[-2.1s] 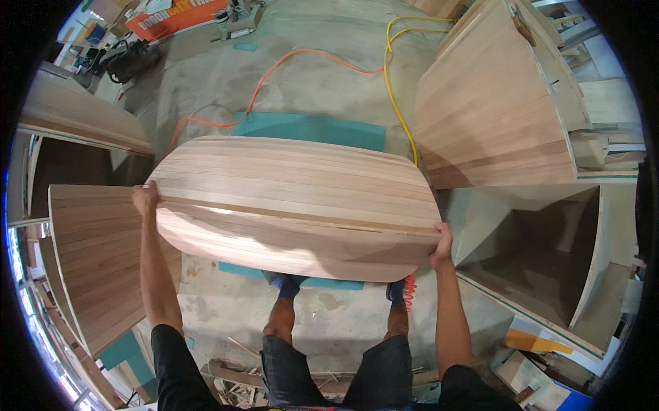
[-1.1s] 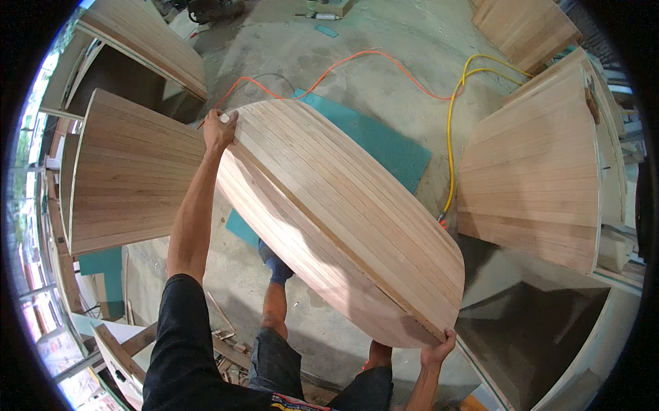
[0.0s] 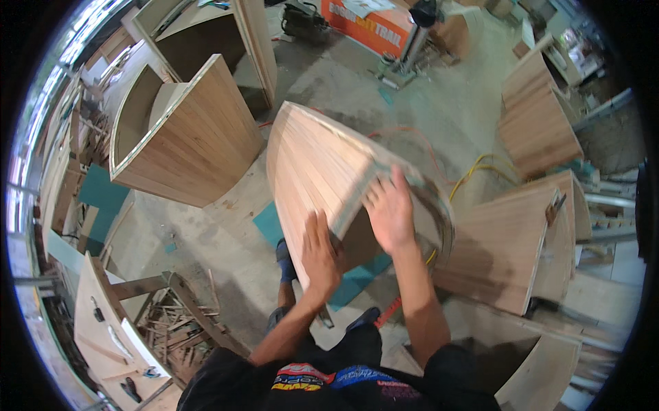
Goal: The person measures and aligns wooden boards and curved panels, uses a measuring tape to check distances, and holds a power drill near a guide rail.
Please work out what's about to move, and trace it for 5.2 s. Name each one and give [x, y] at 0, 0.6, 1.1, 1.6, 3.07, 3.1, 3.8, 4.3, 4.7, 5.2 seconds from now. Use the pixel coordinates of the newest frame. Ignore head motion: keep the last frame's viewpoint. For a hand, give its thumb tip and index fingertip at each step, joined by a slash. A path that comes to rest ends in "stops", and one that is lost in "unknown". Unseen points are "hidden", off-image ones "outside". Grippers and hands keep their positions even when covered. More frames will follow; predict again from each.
curved wooden corner cabinet: [345, 195] [362, 187] [366, 186] [360, 171] [342, 146] [343, 141] [336, 135] [340, 152] [324, 167] [340, 185]
left hand: [334, 243]/[319, 214] [286, 148]/[270, 137] [288, 165]/[271, 149] [294, 165]/[277, 147] [280, 147]/[263, 143] [279, 142]/[263, 139] [264, 104]/[253, 98] [281, 96]/[273, 88] [286, 95]/[278, 82] [320, 107]/[319, 94]
right hand: [400, 172]/[368, 166] [409, 302]/[400, 302] unknown

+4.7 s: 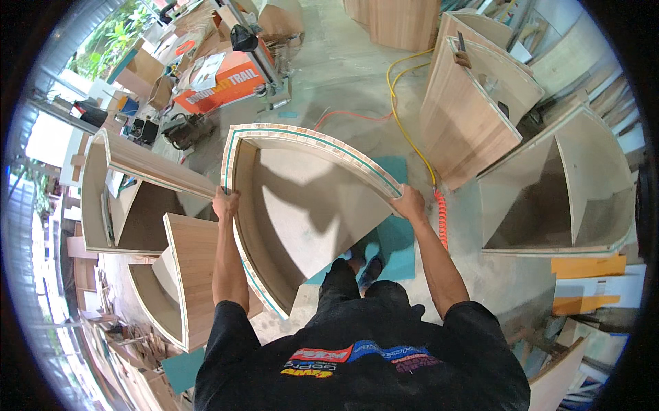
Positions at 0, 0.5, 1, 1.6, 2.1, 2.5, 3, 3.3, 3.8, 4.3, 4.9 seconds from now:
curved wooden corner cabinet: [304, 206] [321, 207] [349, 193] [346, 187] [345, 189] [340, 194] [337, 197] [332, 195] [340, 196] [346, 201] [342, 215]
left hand: [238, 191]/[224, 189] [263, 176]/[254, 169] [308, 145]/[299, 138] [315, 144]/[301, 136] [316, 145]/[303, 137] [277, 160]/[269, 158] [264, 242]/[274, 249] [265, 242]/[278, 251] [267, 242]/[281, 249] [266, 246]/[276, 254] [268, 233]/[253, 224]
right hand: [392, 199]/[400, 191] [408, 241]/[420, 236] [410, 256]/[425, 255] [411, 254]/[429, 257] [412, 257]/[430, 258] [414, 249]/[431, 251] [415, 246]/[434, 246] [411, 243]/[431, 243] [416, 243]/[434, 243] [420, 241]/[439, 238] [418, 254]/[438, 248]

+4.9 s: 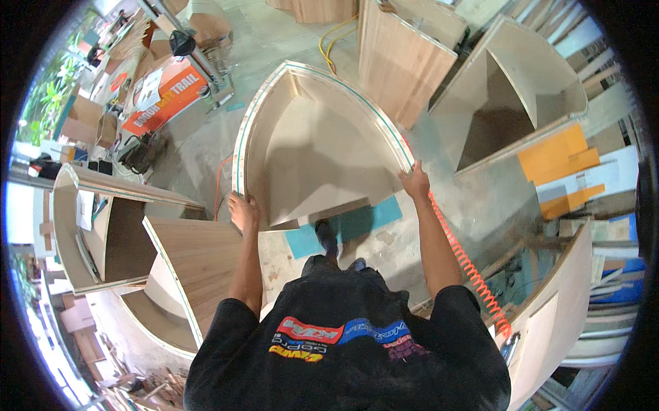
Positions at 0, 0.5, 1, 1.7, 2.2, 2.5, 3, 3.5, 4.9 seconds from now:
blue pneumatic nail gun: [510, 347] [510, 347] [510, 347] [510, 347] [500, 357] [531, 329] [565, 277] [570, 274] [570, 274]
twisted white rag: hidden [468, 374] [468, 374] [468, 374] [468, 374] [468, 374] [468, 374] [468, 374] outside
left hand: [250, 198]/[233, 195] [314, 235]/[298, 221] [400, 178]/[410, 162] [403, 189]/[399, 184] [420, 227]/[414, 225] [429, 229]/[422, 228] [467, 214]/[461, 213] [510, 213]/[506, 210] [484, 288]/[481, 284]
right hand: [398, 173]/[414, 163] [401, 314]/[396, 315] [394, 318]/[396, 315] [484, 350]/[479, 347] [495, 352]/[490, 351] [524, 327]/[520, 326] [565, 271]/[560, 276] [527, 312]/[525, 310] outside

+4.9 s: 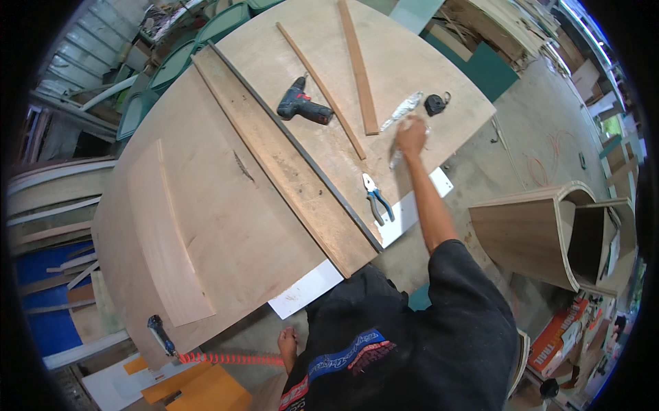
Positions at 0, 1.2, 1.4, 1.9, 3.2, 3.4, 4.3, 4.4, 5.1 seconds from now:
black tape measure: [436, 104] [438, 273] [387, 353] [369, 394] [392, 390] [394, 391] [401, 393] stops
twisted white rag: [398, 152] [399, 132] [399, 132] [399, 132] hidden hidden hidden hidden hidden
left hand: [290, 328]/[294, 330] [302, 292]/[303, 300] [354, 298]/[351, 298] [392, 387]/[390, 381] [426, 298]/[426, 283] [419, 269]/[416, 256] [425, 292]/[420, 281] [421, 292]/[418, 282] [420, 297]/[416, 286]
right hand: [406, 121]/[416, 114] [459, 279]/[457, 255] [396, 337]/[381, 332] [369, 384]/[373, 378] [396, 390]/[396, 383] [398, 391]/[399, 385] [406, 392]/[407, 385] stops

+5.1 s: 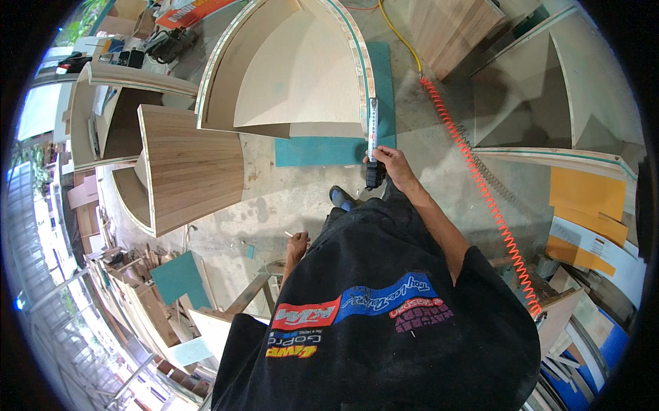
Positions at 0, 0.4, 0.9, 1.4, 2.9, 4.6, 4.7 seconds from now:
black tape measure: [375, 173] [375, 174] [384, 175] [376, 190] [367, 166] [214, 177] [213, 178]
left hand: [306, 230]/[307, 234] [307, 228]/[309, 233] [303, 224]/[305, 228] [351, 94]/[324, 75] [327, 68]/[306, 44] [212, 167]/[217, 164] [210, 165]/[215, 163]
right hand: [373, 151]/[367, 154] [374, 151]/[367, 155] [384, 152]/[378, 157] [376, 177]/[374, 182] [365, 159]/[366, 160] [211, 161]/[214, 166] [210, 160]/[212, 164]

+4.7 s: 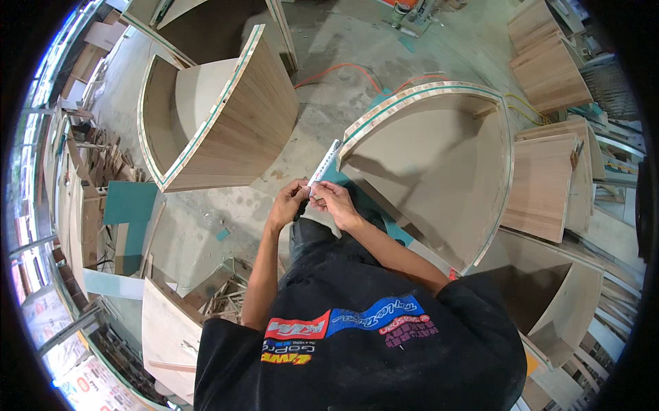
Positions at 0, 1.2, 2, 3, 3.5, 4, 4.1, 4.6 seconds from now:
black tape measure: [302, 203] [310, 183] [310, 182] [321, 185] [322, 189] [321, 189] [322, 190] [311, 198]
left hand: [308, 188]/[312, 187] [316, 175]/[321, 176] [315, 174]/[320, 174] [325, 180]/[327, 182] [328, 182]/[330, 184] [328, 181]/[330, 184] [328, 182]/[330, 184] [316, 191]/[317, 194]
right hand: [316, 186]/[312, 190] [324, 175]/[319, 179] [328, 174]/[325, 176] [350, 231]/[370, 212] [350, 233]/[369, 214] [349, 232]/[368, 213] [350, 232]/[368, 213] [343, 229]/[362, 216]

